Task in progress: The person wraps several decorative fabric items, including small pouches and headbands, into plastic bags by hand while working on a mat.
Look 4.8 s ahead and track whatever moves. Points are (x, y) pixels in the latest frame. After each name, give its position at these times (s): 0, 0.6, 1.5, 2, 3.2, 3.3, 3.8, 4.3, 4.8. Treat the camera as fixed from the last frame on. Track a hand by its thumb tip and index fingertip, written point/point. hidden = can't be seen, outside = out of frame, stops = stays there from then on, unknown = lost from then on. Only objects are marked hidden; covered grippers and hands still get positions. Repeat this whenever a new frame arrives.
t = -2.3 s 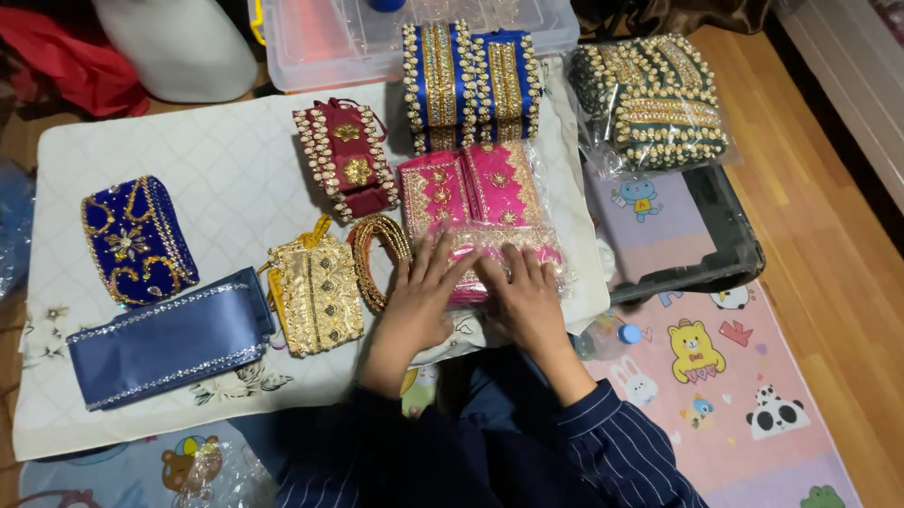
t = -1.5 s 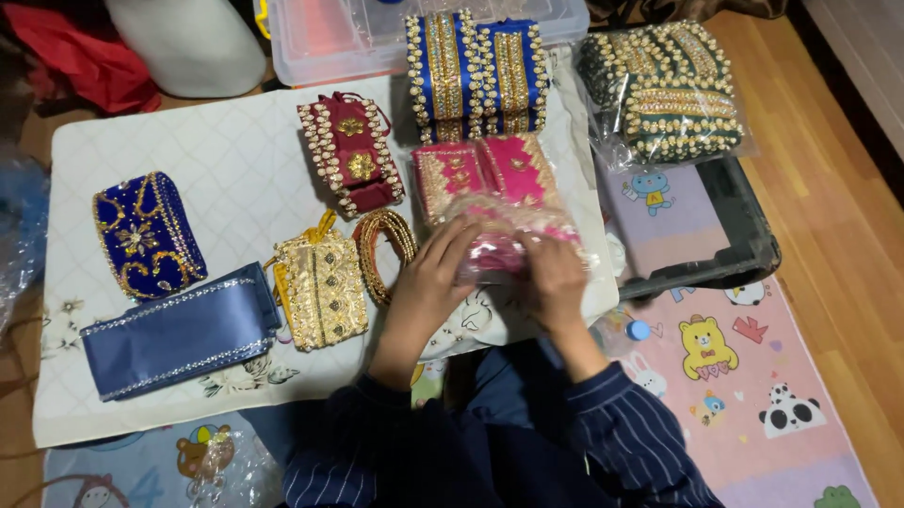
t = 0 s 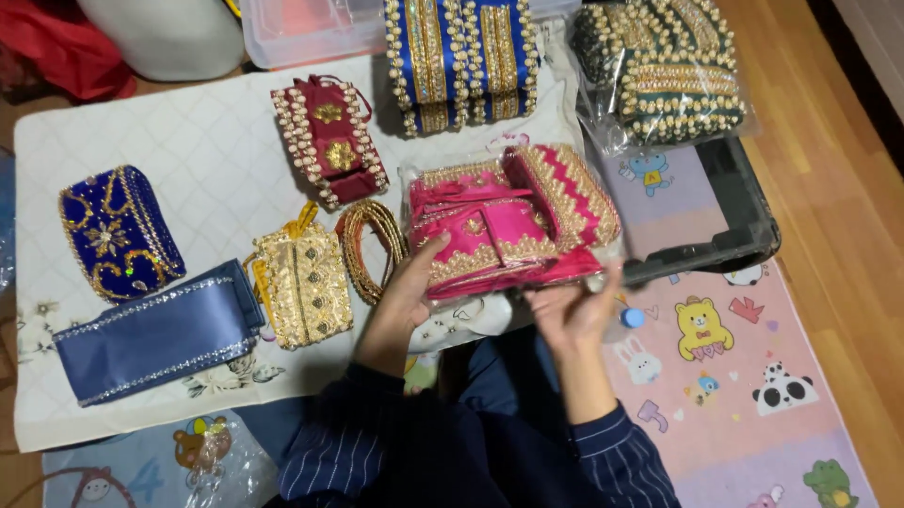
left hand: (449, 236)/(453, 251) (467, 270)/(433, 223) (520, 238)/(515, 204) (520, 237)/(516, 206) (516, 197)/(501, 164) (514, 191)/(497, 165) (466, 191)/(440, 172) (494, 241)/(487, 208) (491, 286)/(505, 307)
right hand: (618, 263)/(566, 246) (542, 319)/(481, 321) (533, 212)/(539, 179) (532, 212)/(539, 180) (522, 182)/(533, 152) (524, 182)/(534, 152) (571, 190)/(586, 169) (524, 239)/(521, 208) (575, 249)/(609, 235)

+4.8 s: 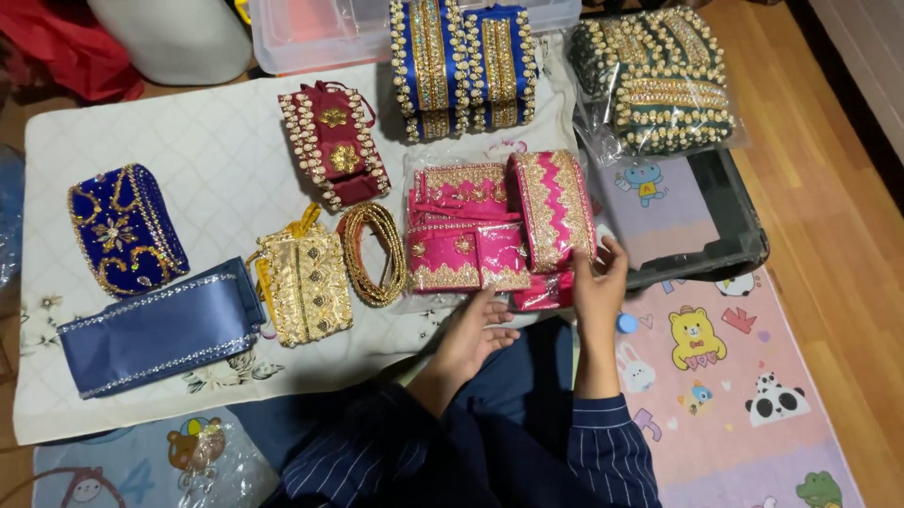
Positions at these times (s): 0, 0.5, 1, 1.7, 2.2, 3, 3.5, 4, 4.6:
plastic bag of pink gold-trimmed fabric bands: (497, 229) (499, 228) (491, 228) (487, 223) (513, 209) (522, 229) (533, 256) (571, 265) (532, 273)
left hand: (490, 284)/(504, 307) (484, 261)/(501, 290) (469, 261)/(482, 277) (481, 268)/(483, 287) (419, 268)/(448, 262) (517, 309)/(501, 293) (475, 268)/(478, 264) (420, 228)/(438, 207) (482, 241)/(485, 215)
right hand: (574, 250)/(607, 237) (577, 228)/(580, 248) (568, 235)/(580, 237) (529, 252)/(527, 265) (575, 253)/(568, 252) (569, 248)/(559, 250) (584, 270)/(579, 269) (641, 295)/(636, 276) (602, 280)/(595, 270)

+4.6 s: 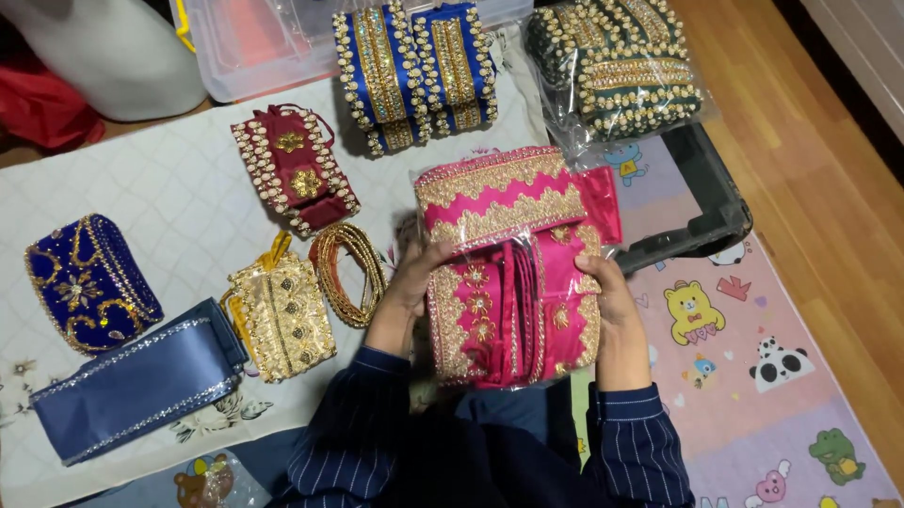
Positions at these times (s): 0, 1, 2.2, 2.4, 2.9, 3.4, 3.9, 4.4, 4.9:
plastic bag of pink gold-trimmed fabric bands: (511, 265) (479, 245) (471, 253) (474, 254) (484, 262) (499, 253) (567, 201) (630, 72) (628, 40)
left hand: (453, 243)/(455, 215) (450, 222)/(434, 227) (443, 244)/(402, 206) (435, 222)/(389, 205) (453, 206)/(433, 212) (491, 234)/(435, 208) (501, 157)/(500, 164) (575, 33)/(575, 49) (570, 1)/(580, 24)
right hand: (584, 262)/(576, 252) (525, 228)/(557, 187) (526, 242)/(552, 201) (543, 241)/(571, 224) (516, 248)/(535, 255) (545, 243)/(560, 261) (641, 208)/(626, 184) (714, 133)/(707, 131) (723, 57)/(713, 77)

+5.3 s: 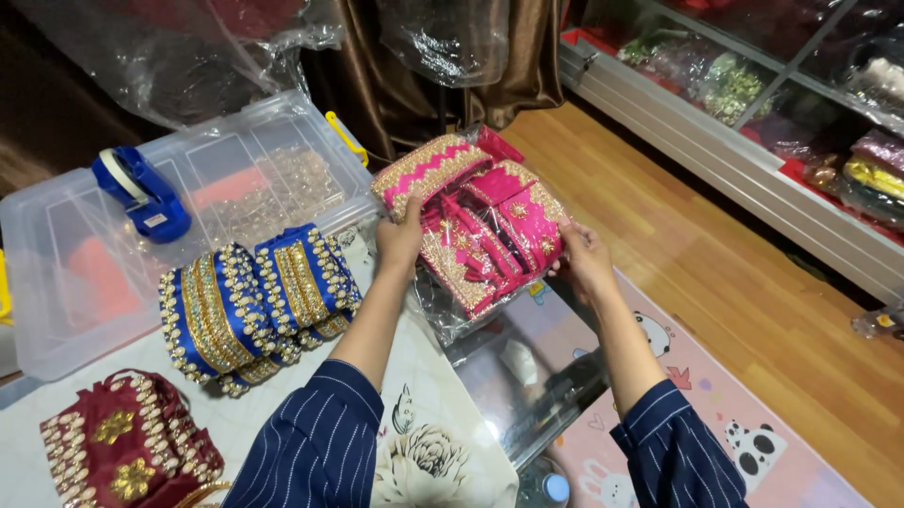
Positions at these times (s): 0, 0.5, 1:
plastic bag of pink gold-trimmed fabric bands: (473, 220) (481, 221) (468, 238)
left hand: (425, 194)/(407, 219) (439, 236)/(387, 236) (473, 408)/(406, 378)
right hand: (562, 217)/(568, 226) (568, 252)/(602, 255) (561, 394)/(577, 365)

